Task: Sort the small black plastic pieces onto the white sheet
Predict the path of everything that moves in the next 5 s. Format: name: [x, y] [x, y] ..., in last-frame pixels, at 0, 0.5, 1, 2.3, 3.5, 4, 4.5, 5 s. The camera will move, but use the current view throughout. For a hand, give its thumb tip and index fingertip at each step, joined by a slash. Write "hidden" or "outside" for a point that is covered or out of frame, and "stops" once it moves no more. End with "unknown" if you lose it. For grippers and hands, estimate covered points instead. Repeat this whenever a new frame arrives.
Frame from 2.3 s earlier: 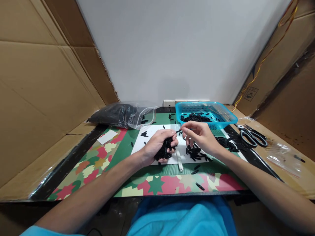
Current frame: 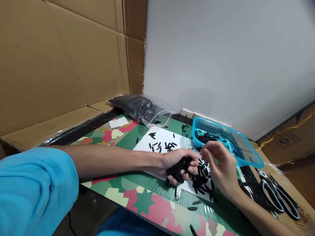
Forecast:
handful of black plastic pieces: [180, 170] [181, 164] [181, 159] [182, 159] [184, 162] [185, 166] [185, 164] [183, 162]
left hand: [203, 158]/[192, 164] [200, 149]/[190, 157] [197, 143]/[189, 152] [199, 146]/[191, 154] [203, 148]/[191, 155] [205, 151]/[191, 159] [206, 150]/[192, 157] [201, 148]/[192, 155]
right hand: [205, 149]/[204, 150] [203, 150]/[203, 151] [201, 148]/[198, 147] [202, 150]/[200, 149] [200, 152]/[195, 153] [202, 156]/[197, 161] [203, 153]/[202, 158] [204, 153]/[201, 155]

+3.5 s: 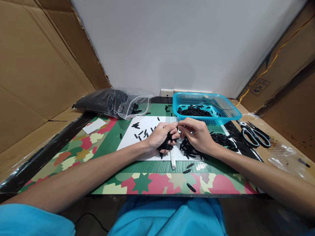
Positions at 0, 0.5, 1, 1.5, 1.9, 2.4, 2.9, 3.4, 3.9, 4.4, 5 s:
small black plastic piece: [178, 126] [179, 129] [181, 127] [180, 125] [181, 126] [200, 107] hidden hidden hidden hidden hidden
left hand: [181, 122]/[173, 133] [183, 124]/[174, 137] [184, 124]/[174, 135] [180, 123]/[174, 133] [180, 122]/[173, 133] [180, 122]/[173, 134] [172, 115]/[174, 136] [181, 119]/[181, 142] [184, 128]/[177, 140] stops
right hand: [180, 127]/[176, 130] [182, 130]/[180, 136] [183, 127]/[184, 132] [182, 127]/[182, 129] [183, 128]/[184, 131] [201, 108]/[198, 110] [183, 129]/[177, 129] [181, 135]/[176, 136] [185, 132]/[184, 133] [185, 136]/[183, 134] [189, 134]/[188, 136]

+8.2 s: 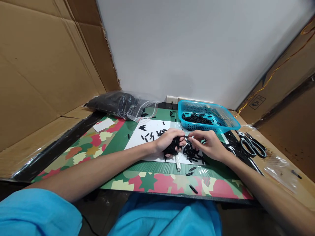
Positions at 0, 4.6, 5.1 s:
handful of black plastic pieces: [173, 146] [168, 144] [167, 141]
left hand: [189, 132]/[182, 139] [179, 131]/[174, 135] [177, 129]/[172, 133]

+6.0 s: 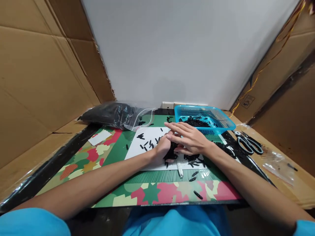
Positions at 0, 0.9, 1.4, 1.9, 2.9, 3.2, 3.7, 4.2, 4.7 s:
handful of black plastic pieces: [172, 151] [171, 149] [171, 149] [167, 147] [172, 146] [172, 147] [171, 147] [169, 148] [171, 141]
small black plastic piece: hidden hidden hidden [176, 132] [180, 131] [181, 133] [179, 134] [178, 135] [182, 136]
left hand: [179, 130]/[182, 138] [173, 123]/[178, 143] [177, 122]/[178, 140] [177, 129]/[174, 137] [181, 129]/[178, 142] [181, 129]/[178, 141] [180, 130]/[177, 141] [178, 130]/[174, 142] [179, 132]/[174, 145]
right hand: [174, 151]/[164, 139] [177, 137]/[171, 138] [175, 133]/[174, 135] [178, 129]/[176, 131] [183, 135]/[182, 133] [183, 136]/[182, 135] [183, 137]/[181, 135] [182, 136]/[180, 138] [185, 139]/[181, 137]

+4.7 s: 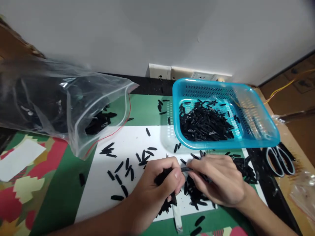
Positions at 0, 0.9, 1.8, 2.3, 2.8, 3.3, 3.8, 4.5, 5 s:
handful of black plastic pieces: [166, 190] [164, 204] [163, 195] [155, 206] [160, 203] [163, 207] [157, 202] [164, 203] [164, 193]
small black plastic piece: [186, 169] [181, 178] [177, 163] [174, 167] [181, 170] [180, 167] [198, 158] hidden hidden
left hand: [181, 167]/[171, 191] [182, 180]/[175, 202] [179, 161]/[172, 180] [177, 169]/[168, 181] [182, 167]/[172, 181] [182, 168]/[172, 181] [176, 170]/[171, 183] [181, 172]/[183, 179] [176, 163]/[184, 164]
right hand: [190, 171]/[184, 169] [185, 181]/[182, 185] [181, 167]/[179, 171] [176, 178]/[177, 176] [186, 176]/[182, 179] [185, 169]/[187, 182] [205, 165]/[201, 171] [186, 183]/[173, 185] [184, 181]/[177, 183]

